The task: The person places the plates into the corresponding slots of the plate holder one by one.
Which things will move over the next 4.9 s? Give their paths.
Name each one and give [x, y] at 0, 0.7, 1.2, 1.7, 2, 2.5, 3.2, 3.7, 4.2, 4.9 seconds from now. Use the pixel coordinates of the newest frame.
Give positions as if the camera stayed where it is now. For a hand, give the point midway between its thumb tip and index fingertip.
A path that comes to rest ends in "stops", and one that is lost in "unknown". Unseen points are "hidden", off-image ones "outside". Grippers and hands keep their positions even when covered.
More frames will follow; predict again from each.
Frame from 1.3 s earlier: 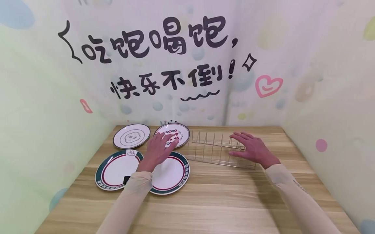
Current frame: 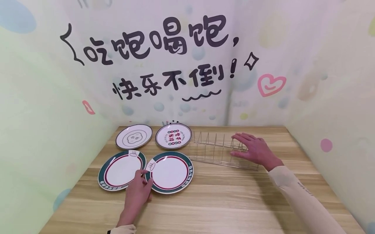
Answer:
green-rimmed plate: [169, 172] [176, 175] [176, 175] [179, 167] [182, 157] [191, 138] [197, 131] [201, 131] [202, 131] [208, 131]
left hand: [149, 175] [154, 171] [157, 168] [159, 158] [162, 149] [173, 131] [184, 123] [191, 123] [192, 123] [206, 124]

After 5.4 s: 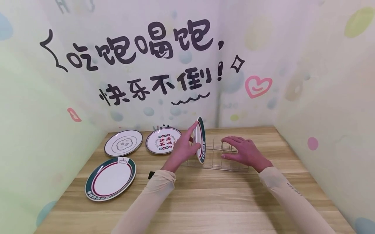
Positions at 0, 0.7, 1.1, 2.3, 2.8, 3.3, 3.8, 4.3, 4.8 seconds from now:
white plate with red characters: [163, 140] [163, 140] [163, 140] [163, 141] [165, 141] [163, 142] [161, 124] [185, 114] [200, 124]
left hand: [198, 132] [197, 139] [193, 140] [156, 152] [152, 147] [149, 142] [144, 124] [168, 110] [193, 112]

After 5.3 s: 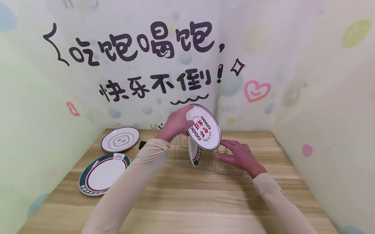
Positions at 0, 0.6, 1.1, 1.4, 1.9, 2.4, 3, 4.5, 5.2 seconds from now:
white plate with red characters: [203, 127] [205, 127] [206, 145] [205, 143] [202, 143] stops
green-rimmed plate: [105, 174] [105, 174] [105, 174] [105, 174] [105, 174] [105, 174] hidden [163, 131] [174, 131]
left hand: [193, 113] [201, 112] [206, 126] [202, 130] [193, 137] [117, 160] unknown

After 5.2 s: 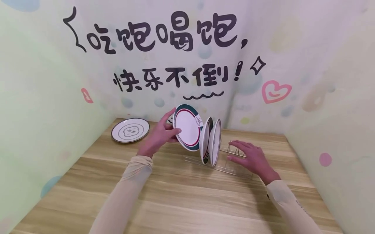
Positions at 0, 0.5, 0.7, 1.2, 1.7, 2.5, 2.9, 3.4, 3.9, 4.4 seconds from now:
green-rimmed plate: [188, 127] [192, 127] [194, 127] [199, 134] [199, 136] stops
white plate with black line design: [131, 130] [131, 130] [131, 130] [131, 130] [131, 130] [131, 130] [131, 130] [130, 130] [131, 131] [142, 129]
left hand: [178, 119] [186, 119] [190, 118] [199, 124] [198, 130] [194, 139] [147, 135] [118, 138] [119, 139] [126, 130]

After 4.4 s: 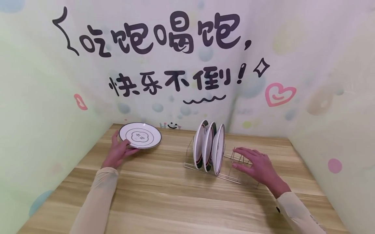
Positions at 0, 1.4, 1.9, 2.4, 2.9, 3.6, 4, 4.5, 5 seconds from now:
white plate with black line design: [140, 136] [178, 131] [184, 132] [190, 132] [194, 141] [192, 144] [195, 144] [202, 145] [216, 139]
left hand: [124, 137] [165, 124] [176, 124] [186, 125] [193, 133] [191, 139] [191, 141] [191, 143] [192, 152]

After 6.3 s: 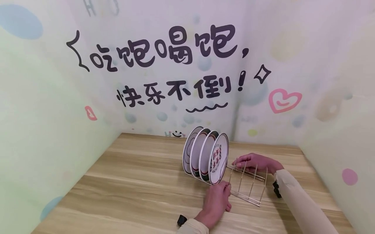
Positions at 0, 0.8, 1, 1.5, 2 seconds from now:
wire plate rack: [229, 178] [221, 178] [218, 179] [215, 179] [214, 180]
left hand: [231, 188] [214, 189] [208, 188] [201, 185] [200, 183]
right hand: [235, 166] [233, 175] [231, 179] [227, 184] [226, 186]

